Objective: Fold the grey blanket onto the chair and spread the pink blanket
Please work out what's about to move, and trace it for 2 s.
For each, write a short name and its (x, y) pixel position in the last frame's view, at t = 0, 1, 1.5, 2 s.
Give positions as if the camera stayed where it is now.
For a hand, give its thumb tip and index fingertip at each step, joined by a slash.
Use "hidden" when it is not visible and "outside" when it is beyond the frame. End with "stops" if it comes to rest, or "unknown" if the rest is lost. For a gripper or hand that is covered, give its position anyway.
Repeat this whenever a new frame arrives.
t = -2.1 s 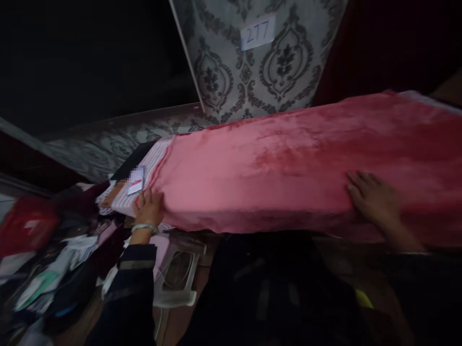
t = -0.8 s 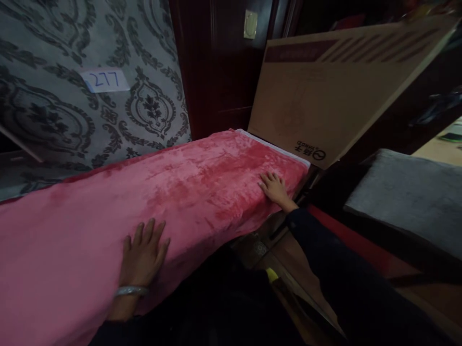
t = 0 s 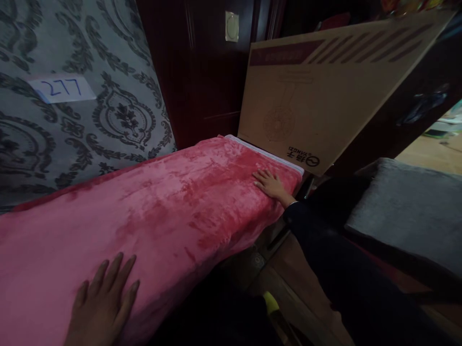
pink fleece blanket: (152, 221) (146, 234) (149, 238) (138, 245)
left hand: (131, 286)/(134, 260) (135, 284)/(137, 260) (139, 284)/(139, 260) (119, 287)/(126, 259)
right hand: (257, 182)/(255, 174) (209, 220)/(206, 204) (198, 221)/(196, 204) (160, 263)/(154, 239)

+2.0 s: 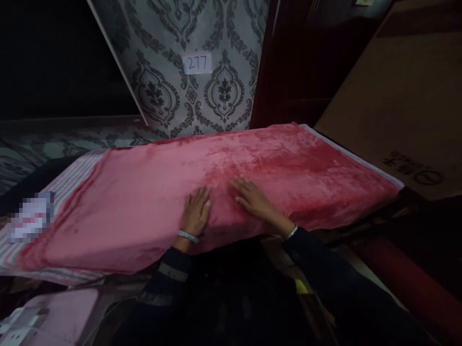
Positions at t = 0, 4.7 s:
left hand: (208, 202)/(210, 189) (63, 249)/(67, 245)
right hand: (232, 200)/(229, 184) (251, 201)/(247, 190)

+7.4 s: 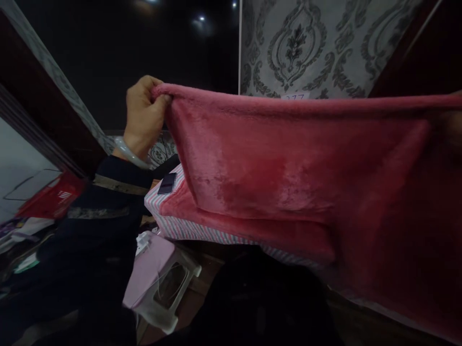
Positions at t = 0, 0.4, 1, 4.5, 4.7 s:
pink fleece blanket: (325, 187) (300, 181) (294, 198) (294, 195) (304, 198)
left hand: (165, 92)/(166, 91) (152, 92)/(151, 88) (234, 164)/(235, 158) unknown

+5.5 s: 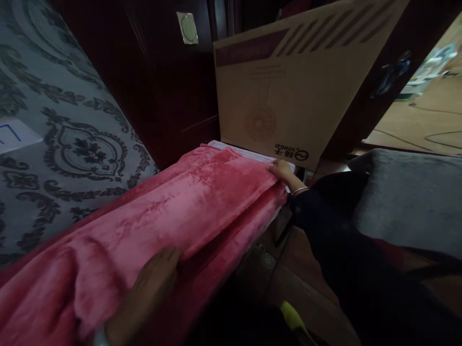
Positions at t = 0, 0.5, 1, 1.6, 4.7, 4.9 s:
pink fleece blanket: (148, 240) (138, 248) (137, 258) (132, 252) (152, 244) (171, 233)
left hand: (169, 275)/(183, 258) (165, 290)/(184, 272) (181, 288)/(185, 271) (155, 300)/(170, 277) unknown
right hand: (267, 169)/(268, 167) (273, 176)/(275, 175) (275, 180)/(280, 179) (277, 179)/(283, 183) (270, 161)/(269, 162) (267, 161)/(267, 160)

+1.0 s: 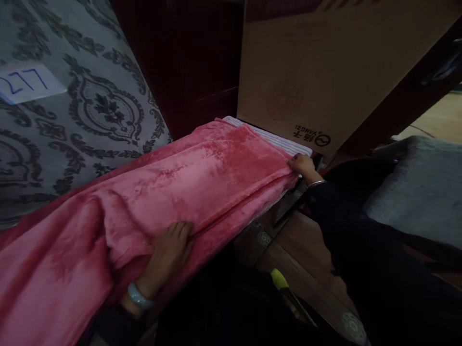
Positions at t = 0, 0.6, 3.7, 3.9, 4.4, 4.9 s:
pink fleece blanket: (152, 211) (147, 206) (162, 205) (181, 196) (188, 192) (193, 189)
left hand: (189, 239)/(193, 227) (167, 245)/(180, 230) unknown
right hand: (287, 161)/(291, 162) (288, 161)/(294, 166) (284, 143)/(283, 144) (281, 142)/(282, 141) (240, 128)/(241, 128) (241, 129)/(242, 129)

